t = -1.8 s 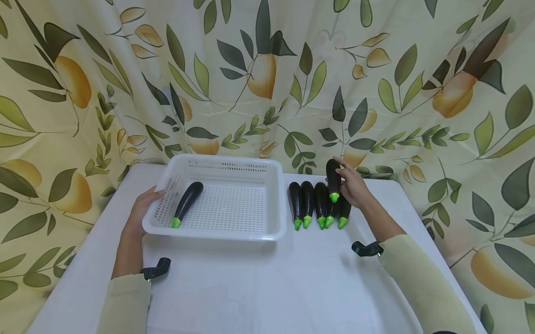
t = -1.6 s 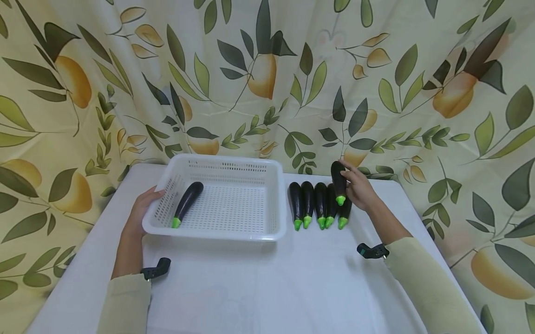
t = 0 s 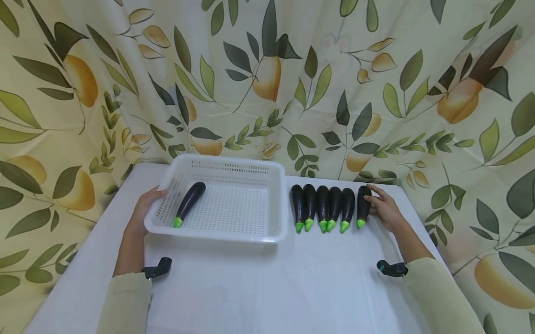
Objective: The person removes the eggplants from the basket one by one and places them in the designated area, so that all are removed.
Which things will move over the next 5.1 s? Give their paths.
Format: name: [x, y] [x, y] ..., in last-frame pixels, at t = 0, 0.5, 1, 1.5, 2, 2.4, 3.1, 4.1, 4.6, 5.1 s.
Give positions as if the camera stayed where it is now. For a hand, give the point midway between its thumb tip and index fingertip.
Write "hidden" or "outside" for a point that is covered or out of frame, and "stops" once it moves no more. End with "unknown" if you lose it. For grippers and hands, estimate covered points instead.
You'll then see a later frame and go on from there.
right hand: [373, 189] [373, 193] [376, 192] [376, 186] [360, 177] [340, 175] [312, 173] [263, 170] [250, 165] [243, 162]

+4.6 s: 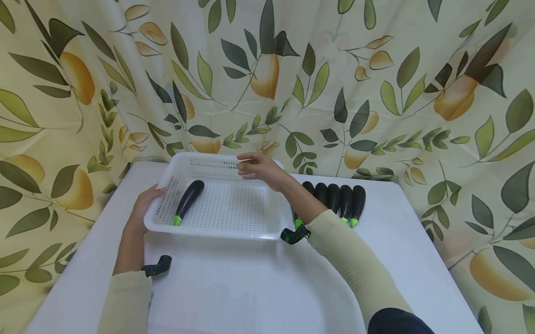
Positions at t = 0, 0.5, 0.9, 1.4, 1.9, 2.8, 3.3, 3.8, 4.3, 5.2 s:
dark purple eggplant with green stem: [188, 199] [188, 199] [188, 199] [188, 199] [188, 199] [187, 200] [193, 193] [219, 173] [237, 170] [274, 174]
right hand: [249, 163] [241, 161] [235, 166] [220, 174] [211, 185] [206, 185] [211, 178] [235, 160] [251, 154] [286, 155]

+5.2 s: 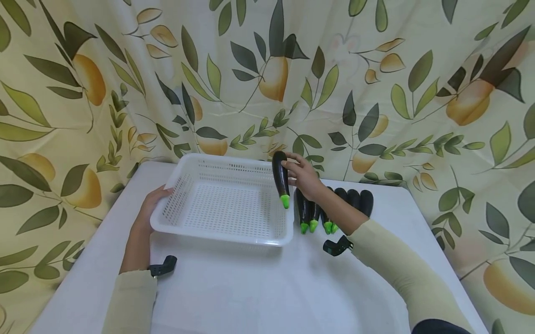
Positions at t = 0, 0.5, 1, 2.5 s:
dark purple eggplant with green stem: [281, 177] [304, 183] [338, 188] [380, 215]
right hand: [293, 158] [317, 163] [350, 169] [395, 201]

